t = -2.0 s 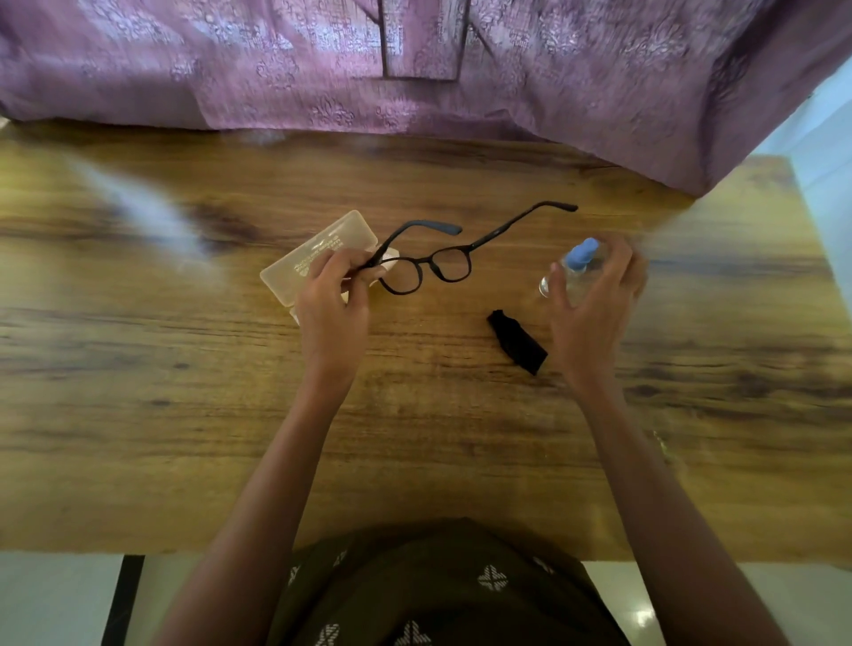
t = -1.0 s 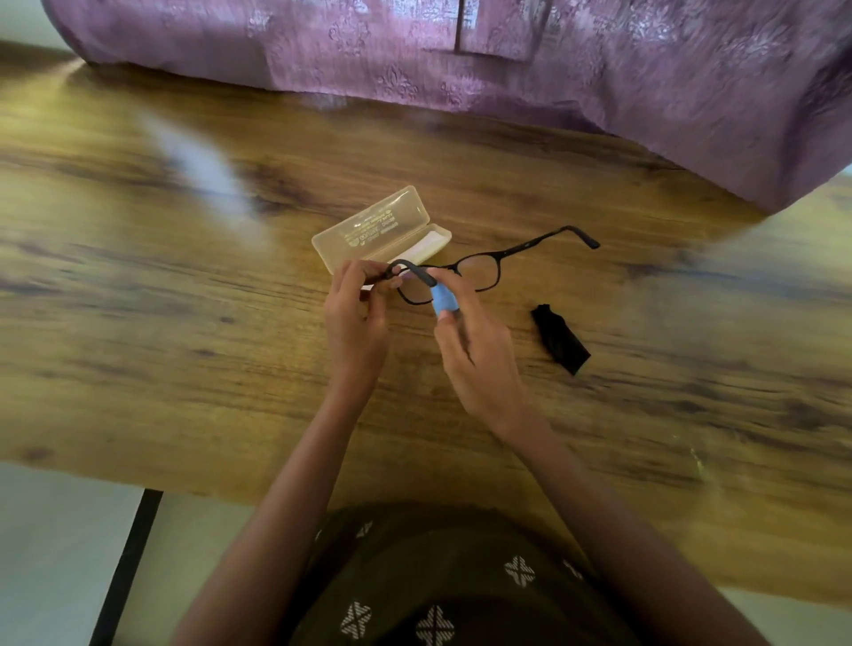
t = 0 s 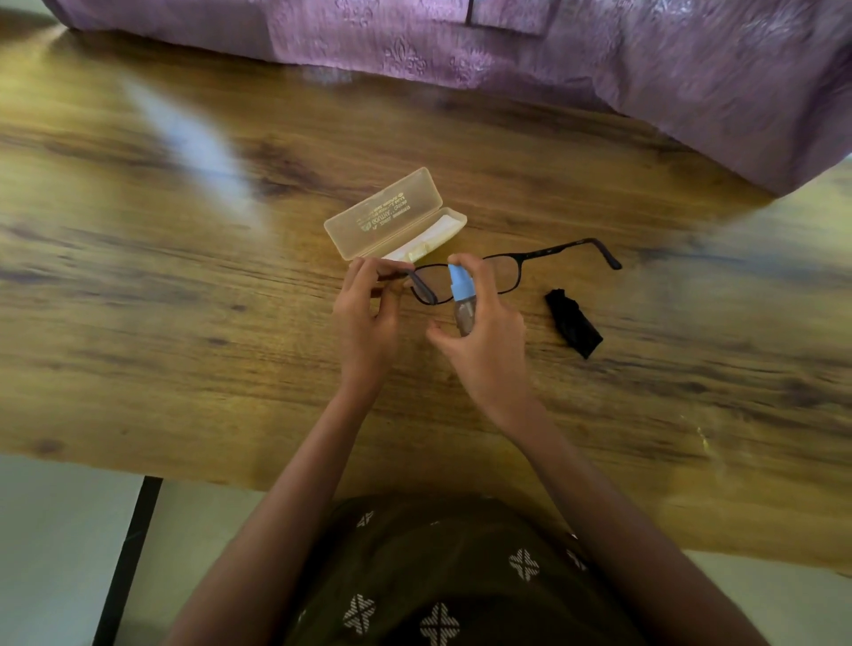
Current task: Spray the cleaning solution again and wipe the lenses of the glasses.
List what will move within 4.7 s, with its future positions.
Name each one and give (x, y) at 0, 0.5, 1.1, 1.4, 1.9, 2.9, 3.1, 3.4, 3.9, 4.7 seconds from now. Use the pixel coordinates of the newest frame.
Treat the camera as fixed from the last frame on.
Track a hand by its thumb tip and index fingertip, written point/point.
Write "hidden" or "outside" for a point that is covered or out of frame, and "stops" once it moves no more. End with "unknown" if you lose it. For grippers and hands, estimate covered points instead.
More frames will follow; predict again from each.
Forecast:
black-framed eyeglasses: (473, 262) (483, 262) (468, 268) (461, 271) (454, 275) (445, 279) (449, 272) (451, 262) stops
small clear spray bottle with blue top: (465, 298) (474, 294) (519, 285) (514, 297) (507, 300) (556, 302) (560, 267) (572, 244) stops
black cleaning cloth: (574, 324) (574, 324) (574, 324) (574, 324) (574, 324) (574, 324) (574, 324) (574, 324) (574, 324) (453, 301)
right hand: (425, 317)/(450, 259) (434, 311)/(461, 255) (471, 302)/(509, 242) (478, 311)/(502, 260) (473, 313)/(497, 266) (543, 297)/(576, 260) (551, 264)/(569, 245) (563, 248)/(581, 236) (539, 286)/(586, 267) (443, 289)/(445, 265)

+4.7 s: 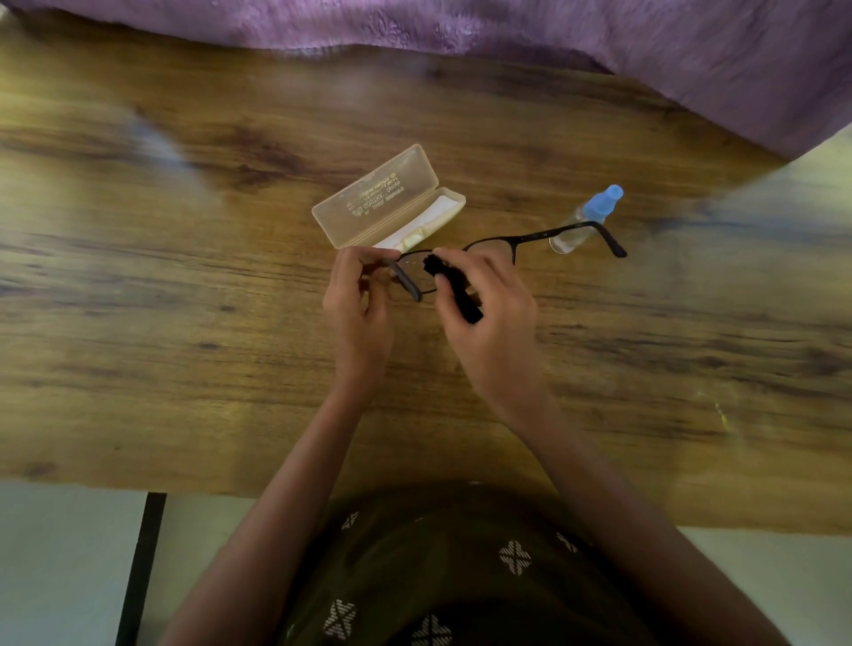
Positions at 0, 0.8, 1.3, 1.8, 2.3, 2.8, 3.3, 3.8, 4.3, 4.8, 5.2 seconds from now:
black-framed eyeglasses: (455, 250) (457, 252) (445, 246) (441, 248) (444, 251) (447, 247) (451, 245) (447, 236) (448, 235) (455, 233) (457, 238)
black cleaning cloth: (459, 290) (433, 302) (450, 281) (450, 281) (433, 300) (448, 283) (444, 281) (457, 267) (450, 281) (462, 272) (461, 271)
left hand: (377, 274)/(390, 253) (381, 257)/(389, 246) (380, 253)/(388, 246) (378, 251)/(386, 245) (375, 254)/(382, 246) (380, 246)/(381, 243) (383, 247)/(387, 245) (385, 232)/(389, 226) (381, 234)/(390, 225) (392, 230)/(397, 223) (392, 233)/(397, 226)
right hand: (446, 276)/(447, 251) (418, 286)/(417, 270) (431, 263)/(433, 245) (429, 261)/(429, 245) (414, 282)/(411, 264) (429, 263)/(431, 246) (428, 261)/(430, 247) (439, 251)/(439, 235) (428, 262)/(427, 249) (443, 253)/(445, 242) (442, 249)/(443, 238)

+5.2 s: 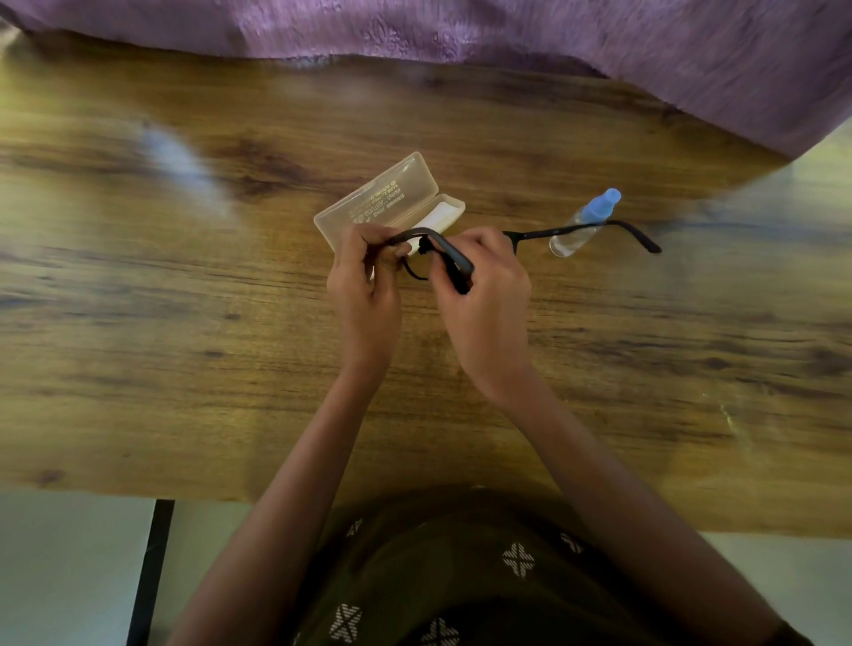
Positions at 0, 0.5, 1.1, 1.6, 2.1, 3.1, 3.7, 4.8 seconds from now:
black-framed eyeglasses: (455, 244) (450, 239) (444, 240) (429, 225) (430, 246) (433, 261) stops
black cleaning cloth: (458, 277) (457, 271) (451, 287) (492, 268) (489, 272) (485, 274) (485, 272) (476, 281)
left hand: (391, 241)/(396, 234) (388, 238)/(391, 235) (374, 237)/(381, 237) (358, 238)/(361, 237) (342, 255)/(356, 228) (428, 253)/(436, 276) (427, 259)/(425, 280) (427, 255)/(438, 281)
right hand: (441, 255)/(442, 245) (436, 250)/(437, 238) (426, 270)/(426, 252) (491, 241)/(495, 226) (481, 245)/(480, 236) (468, 261)/(461, 243) (465, 254)/(461, 235) (464, 264)/(460, 247)

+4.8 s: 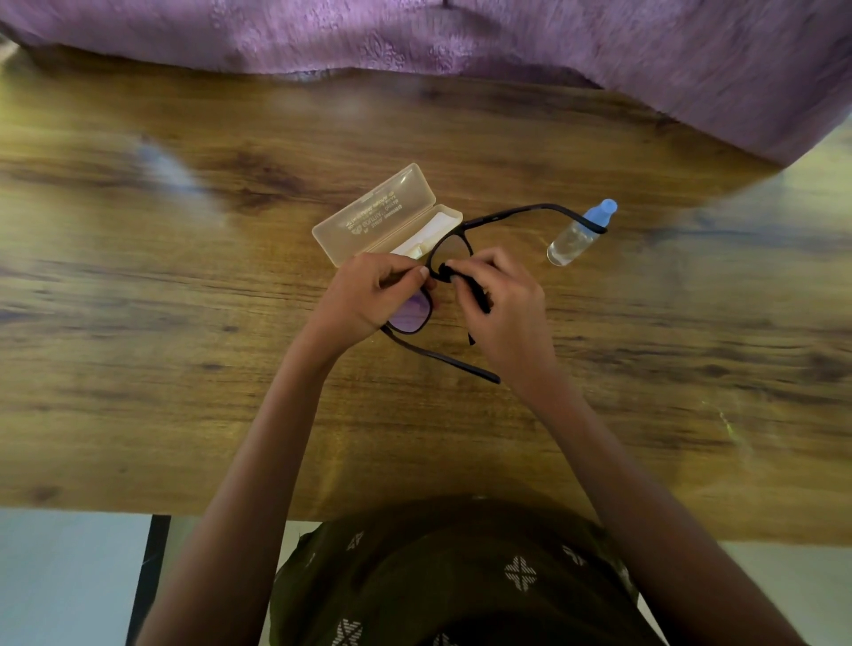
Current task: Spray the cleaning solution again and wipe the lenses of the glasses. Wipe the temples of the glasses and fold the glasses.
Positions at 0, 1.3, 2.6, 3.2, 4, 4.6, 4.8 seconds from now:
black-framed eyeglasses: (430, 276) (436, 282) (437, 284) (436, 288) (410, 245) stops
black cleaning cloth: (475, 292) (477, 290) (478, 293) (490, 280) (451, 346) (472, 296) (485, 279)
left hand: (426, 266)/(437, 292) (431, 272)/(434, 293) (432, 275)/(423, 297) (430, 282)/(442, 297) (405, 233)/(421, 254) (398, 217)/(396, 221) (428, 249)/(437, 237)
right hand: (463, 275)/(458, 258) (460, 271)/(453, 255) (460, 277)/(454, 259) (477, 265)/(474, 248) (423, 314)/(415, 270) (462, 270)/(443, 254) (473, 244)/(455, 230)

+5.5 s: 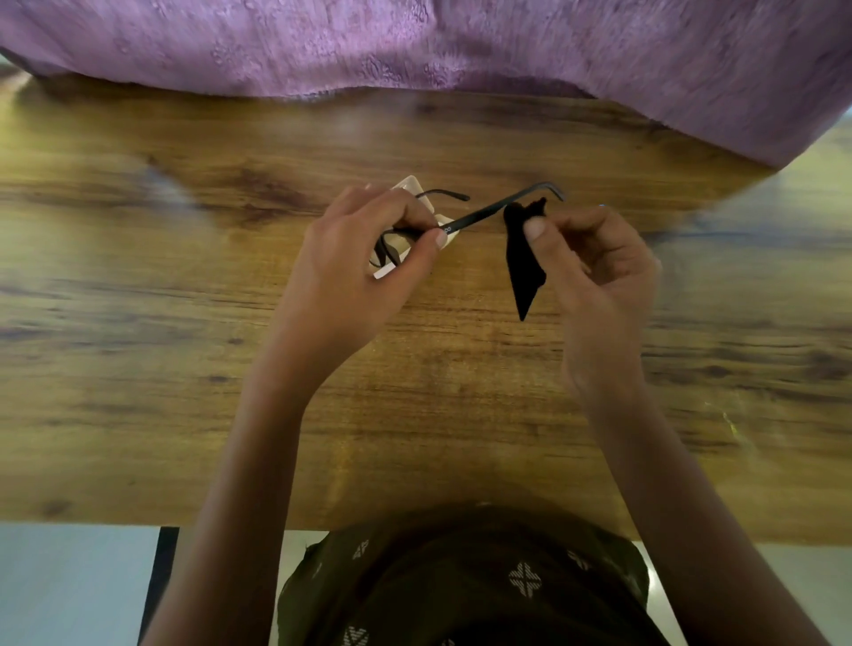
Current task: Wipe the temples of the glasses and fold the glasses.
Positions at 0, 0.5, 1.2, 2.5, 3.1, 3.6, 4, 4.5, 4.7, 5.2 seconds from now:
black-framed eyeglasses: (387, 245) (388, 245) (386, 240) (364, 227) (372, 204) (419, 221) (450, 178) (505, 129) (519, 113) (498, 73)
black cleaning cloth: (523, 260) (460, 273) (459, 230) (519, 222) (500, 255) (431, 272) (500, 217) (559, 152) (546, 165) (498, 192)
left hand: (438, 230)/(432, 235) (434, 222)/(427, 231) (434, 219)/(431, 229) (416, 207)/(415, 220) (401, 181)/(408, 189) (432, 157)/(441, 174) (420, 190)/(439, 191) (425, 216)/(448, 209) (439, 177)/(452, 173) (494, 154)/(496, 131)
right hand: (531, 230)/(535, 221) (471, 237)/(459, 198) (451, 210)/(453, 196) (524, 207)/(536, 181) (503, 245)/(515, 212) (437, 252)/(442, 216) (521, 195)/(506, 181) (577, 146)/(547, 134) (563, 168)/(549, 149) (516, 183)/(506, 151)

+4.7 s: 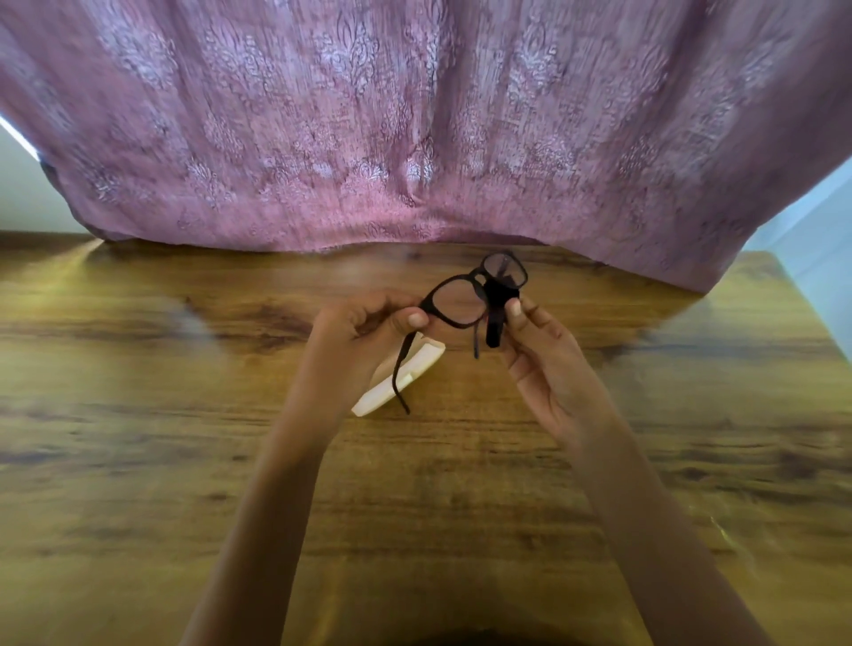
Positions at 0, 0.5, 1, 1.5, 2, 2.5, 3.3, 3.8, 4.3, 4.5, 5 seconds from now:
black-framed eyeglasses: (477, 272) (459, 250) (448, 248) (446, 266) (425, 244) (438, 251) (481, 300) (481, 344) (520, 400) (528, 420) (505, 420)
black cleaning cloth: (497, 308) (461, 329) (445, 330) (441, 341) (440, 386) (454, 407) (533, 452) (552, 424) (570, 442) stops
left hand: (421, 317)/(431, 313) (460, 300)/(462, 284) (455, 289)/(452, 275) (456, 288)/(449, 281) (430, 261)/(428, 253) (439, 276)/(436, 268) (452, 361)/(457, 341) (424, 411)/(429, 391) (457, 439)/(451, 419) (458, 444)/(469, 427) (426, 426)/(444, 403)
right hand: (513, 307)/(504, 293) (477, 320)/(470, 297) (451, 308)/(444, 296) (448, 316)/(433, 312) (439, 364)/(429, 354) (452, 389)/(443, 374) (528, 443)/(523, 433) (547, 417)/(543, 396) (580, 340)/(553, 371) (568, 345)/(544, 369) (553, 378)/(548, 359)

